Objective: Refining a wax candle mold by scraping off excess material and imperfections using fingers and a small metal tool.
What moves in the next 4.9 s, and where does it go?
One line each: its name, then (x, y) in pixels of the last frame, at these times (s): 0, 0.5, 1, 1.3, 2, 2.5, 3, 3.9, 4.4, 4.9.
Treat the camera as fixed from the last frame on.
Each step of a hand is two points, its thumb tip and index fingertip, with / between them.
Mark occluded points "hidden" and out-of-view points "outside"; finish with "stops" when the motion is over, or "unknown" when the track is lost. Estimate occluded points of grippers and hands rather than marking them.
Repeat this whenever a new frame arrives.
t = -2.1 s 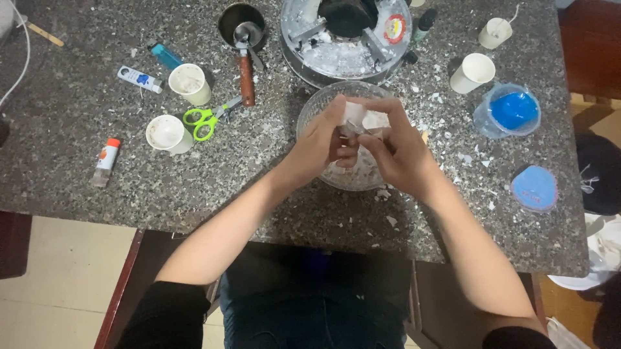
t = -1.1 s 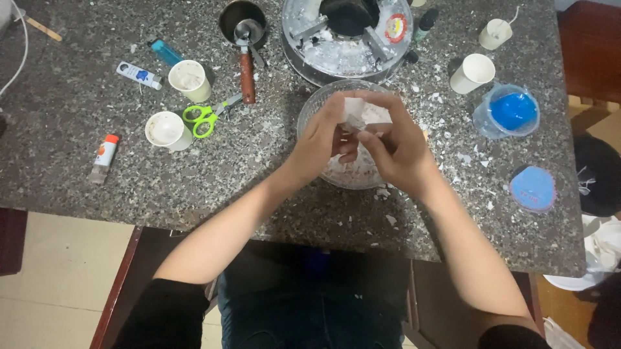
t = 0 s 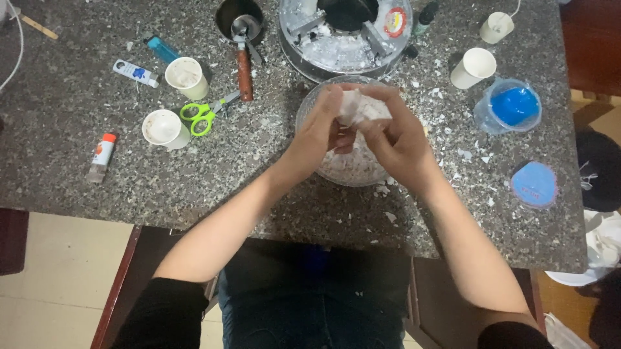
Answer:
small white wax candle: (349, 105) (348, 108) (350, 113) (354, 111) (338, 92) (337, 92) (342, 98) (346, 106) (344, 103) (345, 98)
small metal scraping blade: (353, 121) (346, 125) (361, 113) (367, 108) (360, 93) (380, 45) (349, 118) (354, 111) (359, 105) (369, 96)
left hand: (332, 89)/(361, 91) (328, 89)/(357, 101) (338, 90)/(361, 115) (343, 95)/(361, 104) (319, 74)/(345, 92) (318, 85)/(349, 92) (323, 88)/(344, 89) (331, 91)/(353, 96) (346, 99)/(358, 97) (329, 87)/(347, 84)
right hand: (365, 118)/(357, 88) (357, 133)/(355, 99) (363, 124)/(357, 100) (368, 115)/(359, 97) (367, 106)/(364, 96) (394, 54)/(374, 72) (355, 123)/(354, 83) (358, 121)/(353, 98) (361, 116)/(359, 93) (373, 106)/(367, 76)

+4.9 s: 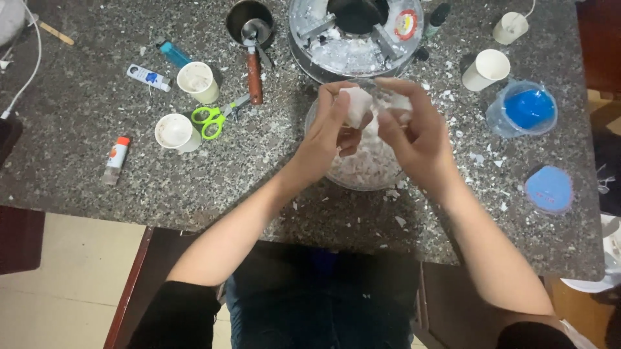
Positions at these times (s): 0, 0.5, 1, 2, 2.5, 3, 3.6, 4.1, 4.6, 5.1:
small white wax candle: (356, 105) (357, 110) (358, 110) (350, 93) (343, 92) (351, 92) (361, 97) (358, 100) (363, 111) (364, 108)
small metal scraping blade: (380, 103) (358, 130) (361, 124) (389, 89) (367, 70) (368, 102) (370, 110) (373, 114) (383, 104) (376, 113)
left hand: (340, 94)/(358, 90) (343, 97)/(360, 95) (344, 99)/(362, 102) (340, 92)/(341, 86) (347, 97)/(340, 82) (359, 109)/(355, 70) (369, 117)/(364, 87) (363, 118)/(356, 89) (372, 129)/(363, 101) (366, 123)/(361, 101)
right hand: (384, 113)/(378, 83) (356, 133)/(359, 93) (369, 132)/(370, 110) (399, 98)/(378, 105) (380, 79)/(368, 91) (374, 110)/(368, 79) (372, 113)/(363, 75) (382, 122)/(370, 88) (385, 110)/(378, 90) (386, 122)/(380, 101)

